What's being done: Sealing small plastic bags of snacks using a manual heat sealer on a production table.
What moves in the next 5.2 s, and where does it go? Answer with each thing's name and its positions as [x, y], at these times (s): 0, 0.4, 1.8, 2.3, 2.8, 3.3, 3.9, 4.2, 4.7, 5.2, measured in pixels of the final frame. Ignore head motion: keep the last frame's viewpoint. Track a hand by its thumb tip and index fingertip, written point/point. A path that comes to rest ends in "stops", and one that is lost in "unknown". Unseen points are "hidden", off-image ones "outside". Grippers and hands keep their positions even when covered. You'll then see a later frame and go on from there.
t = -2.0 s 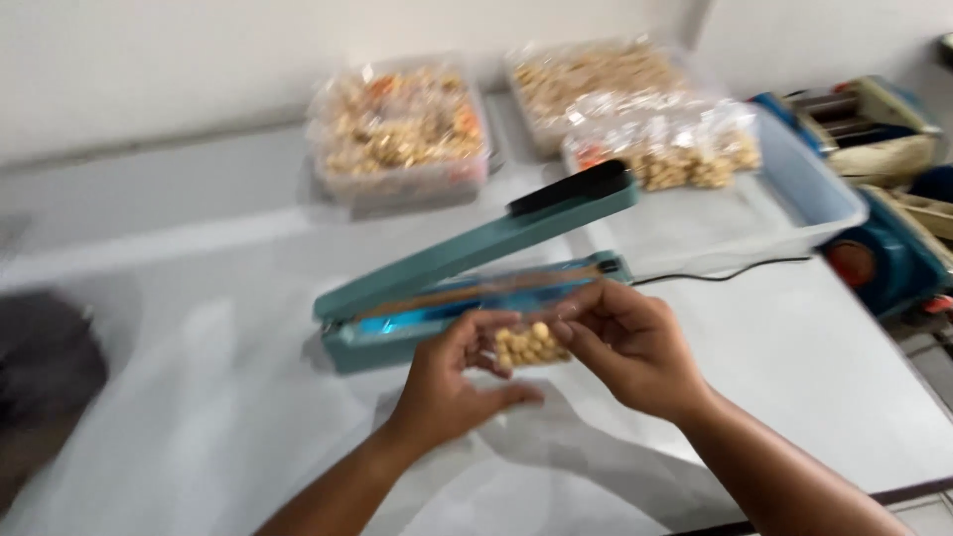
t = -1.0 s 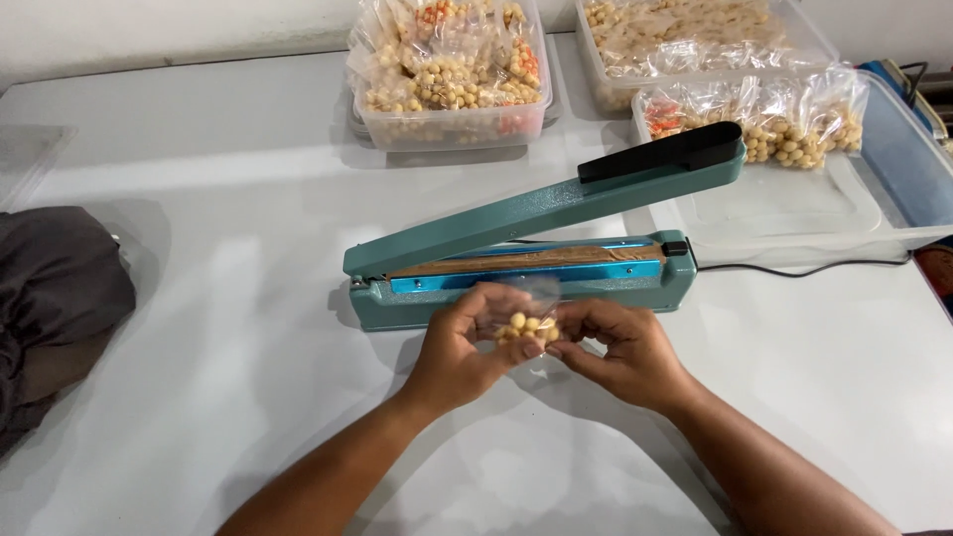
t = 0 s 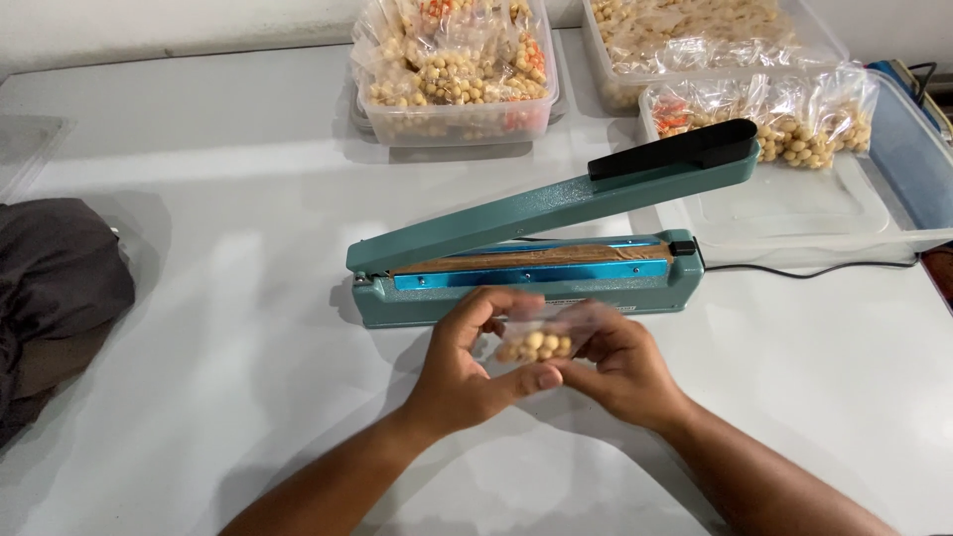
left hand: [562, 380]/[539, 305] [560, 366]/[543, 310] [550, 353]/[537, 315] [553, 365]/[542, 323] [560, 365]/[551, 326] [566, 373]/[550, 322] [560, 371]/[548, 332] [557, 352]/[552, 326] [559, 355]/[547, 324] [535, 327]/[529, 313]
right hand: [545, 369]/[550, 334] [547, 361]/[556, 318] [551, 361]/[567, 328] [558, 350]/[568, 333] [567, 345]/[574, 330] [567, 349]/[572, 334] [562, 354]/[571, 338] [563, 350]/[570, 337] [571, 334]/[576, 329] [578, 327]/[580, 323]

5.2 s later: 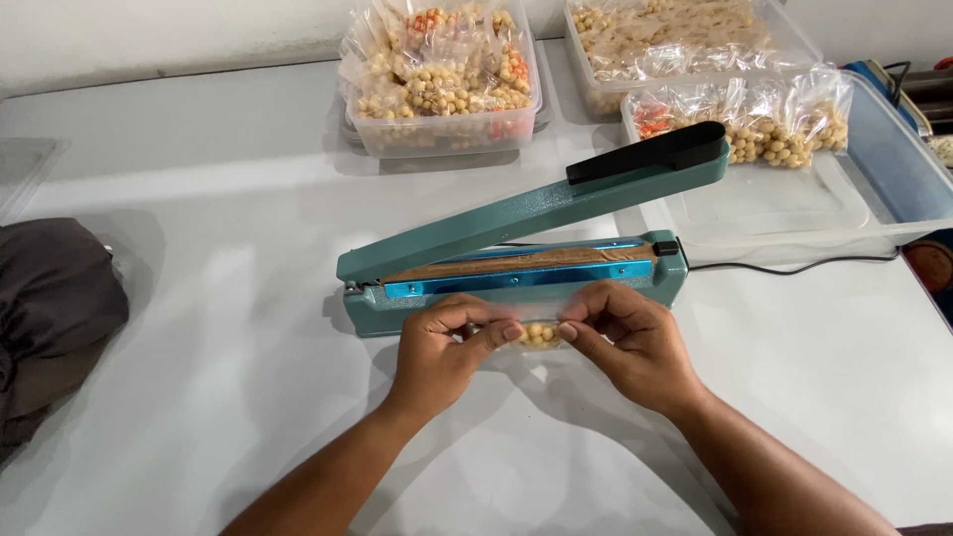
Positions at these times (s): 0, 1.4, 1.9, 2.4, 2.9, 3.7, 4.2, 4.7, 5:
small clear bag of round snacks: [535, 328] [527, 316] [539, 314] [521, 310] [516, 307] [506, 292] [491, 293] [482, 294] [483, 294]
left hand: [521, 328]/[516, 315] [490, 294]/[496, 308] [518, 331]/[503, 301] [528, 341]/[521, 321] [519, 336]/[512, 314] [515, 304]/[511, 319] [494, 315]/[487, 324] [480, 312]/[497, 328] [477, 312]/[498, 330]
right hand: [564, 327]/[566, 323] [565, 295]/[555, 308] [588, 287]/[574, 299] [591, 305]/[591, 273] [554, 347]/[549, 308] [533, 314]/[530, 303] [520, 313]/[526, 295] [510, 318]/[517, 306] [511, 324]/[517, 307]

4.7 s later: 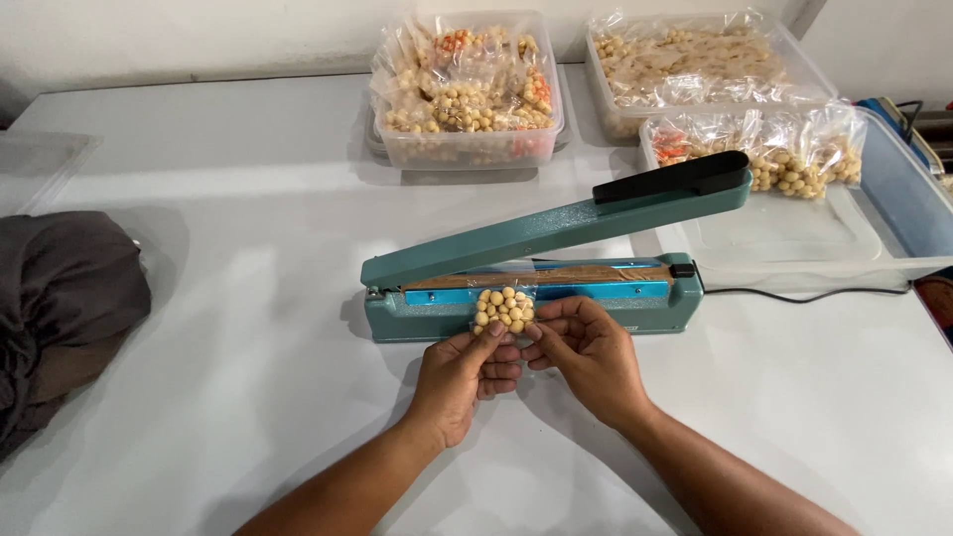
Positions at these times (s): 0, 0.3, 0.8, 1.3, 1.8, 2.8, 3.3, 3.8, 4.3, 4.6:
teal heat sealer lever arm with black handle: [557, 226] [557, 226] [557, 226] [557, 226] [557, 226] [545, 251] [541, 260] stops
left hand: [500, 322]/[515, 339] [497, 323]/[516, 342] [501, 328]/[510, 338] [501, 320]/[504, 344] [491, 321]/[502, 343] [490, 320]/[501, 343] [489, 318]/[502, 343] [492, 320]/[503, 341] [497, 324]/[501, 359] [485, 343]/[433, 368]
right hand: [530, 331]/[537, 318] [530, 336]/[537, 320] [527, 336]/[535, 324] [533, 338]/[537, 320] [639, 266]/[648, 235] [589, 268]/[629, 187] [590, 278]/[630, 207] [592, 277]/[626, 218] stops

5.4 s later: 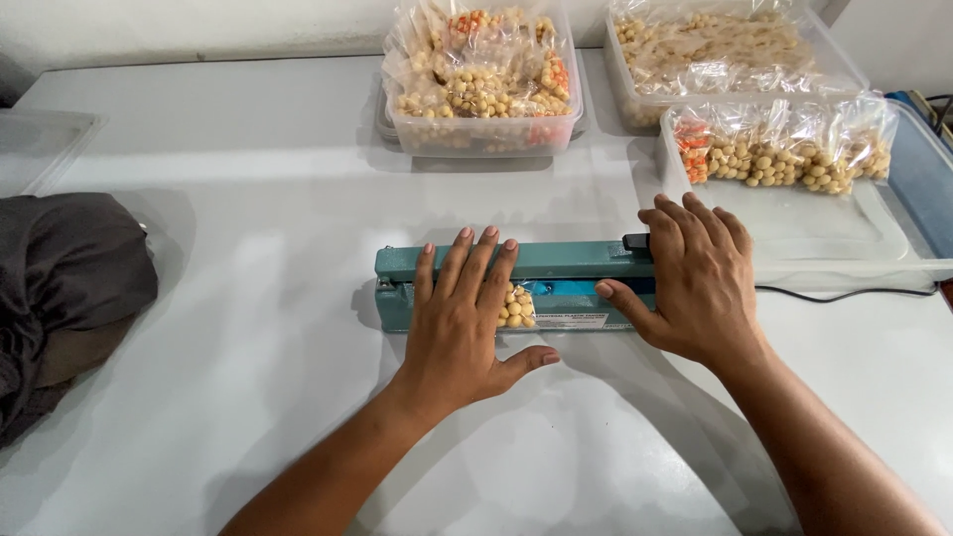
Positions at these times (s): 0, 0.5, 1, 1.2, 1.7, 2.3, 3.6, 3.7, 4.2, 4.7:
left hand: [562, 356]/[512, 245] [562, 358]/[512, 244] [564, 362]/[514, 245] [562, 360]/[513, 245] [562, 361]/[516, 246] [561, 364]/[516, 246] [553, 360]/[515, 246] [550, 360]/[515, 245] [543, 354]/[512, 247] [526, 335]/[502, 246]
right hand: [602, 284]/[647, 219] [602, 282]/[646, 220] [601, 285]/[641, 214] [601, 286]/[643, 214] [600, 287]/[643, 219] [596, 293]/[646, 219] [599, 293]/[646, 220] [600, 290]/[647, 221] [609, 283]/[649, 216] [617, 264]/[657, 190]

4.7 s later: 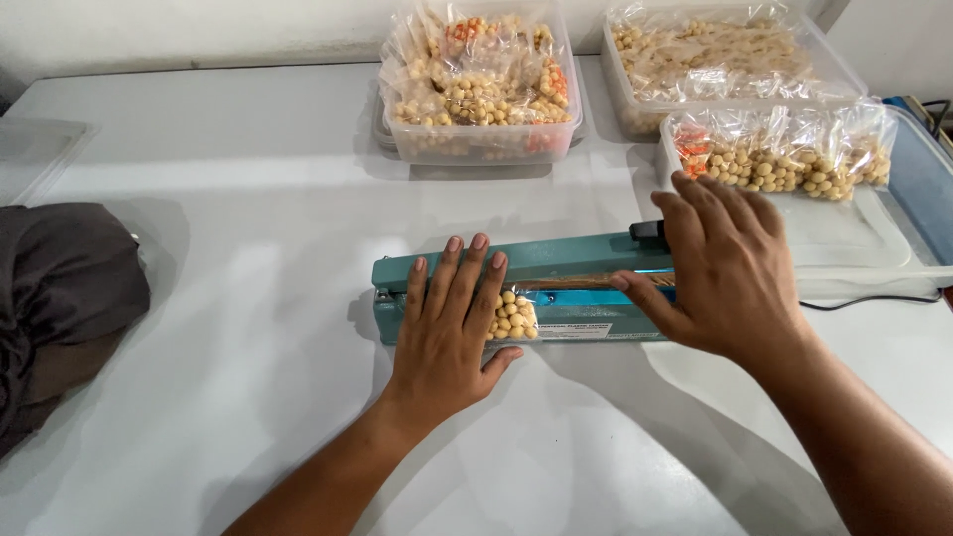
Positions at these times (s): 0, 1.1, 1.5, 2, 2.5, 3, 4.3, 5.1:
small clear bag of round snacks: [512, 314] [504, 312] [493, 297] [487, 300] [508, 328] [549, 345] [542, 344] [544, 355]
teal heat sealer lever arm with black handle: [557, 258] [585, 227] stops
left hand: [526, 347]/[501, 258] [490, 342]/[455, 366] [480, 304]/[499, 331] [475, 308]/[491, 329] [510, 350]/[508, 338] [545, 390]/[536, 358] [538, 373]/[535, 371] [554, 396]/[523, 387]
right hand: [619, 276]/[659, 200] [532, 331]/[538, 346] [504, 289]/[501, 321] [500, 300]/[504, 335] [525, 372]/[546, 374] [559, 382]/[554, 351] [564, 379]/[559, 359] [563, 386]/[555, 366]

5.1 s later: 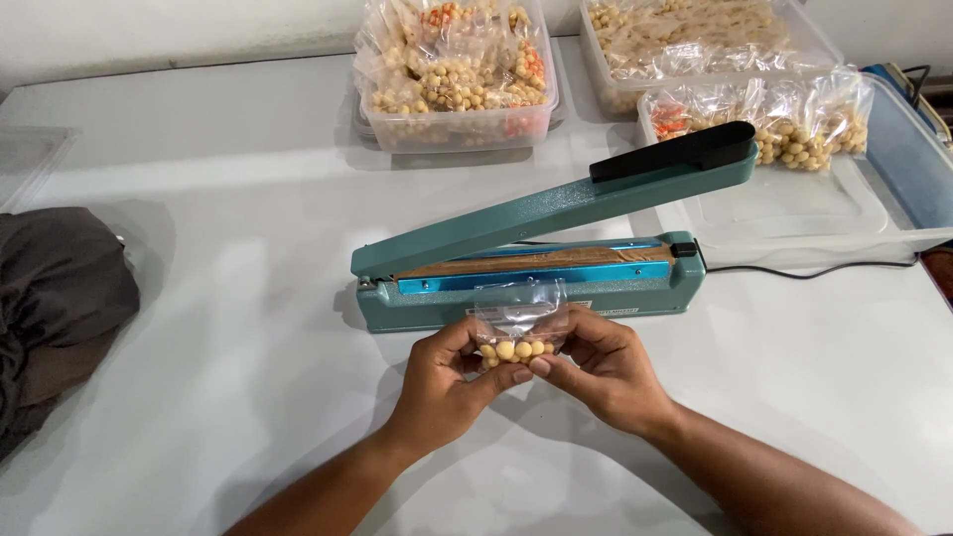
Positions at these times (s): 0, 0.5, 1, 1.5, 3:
small clear bag of round snacks: [520, 332] [518, 319] [501, 330] [477, 319] [515, 325]
left hand: [529, 371]/[500, 364] [513, 351]/[508, 333] [485, 323]/[483, 331] [464, 328]/[466, 340] [511, 352]/[501, 339]
right hand: [538, 360]/[530, 342] [544, 346]/[536, 328] [559, 344]/[560, 350] [555, 373]/[552, 292] [532, 367]/[535, 346]

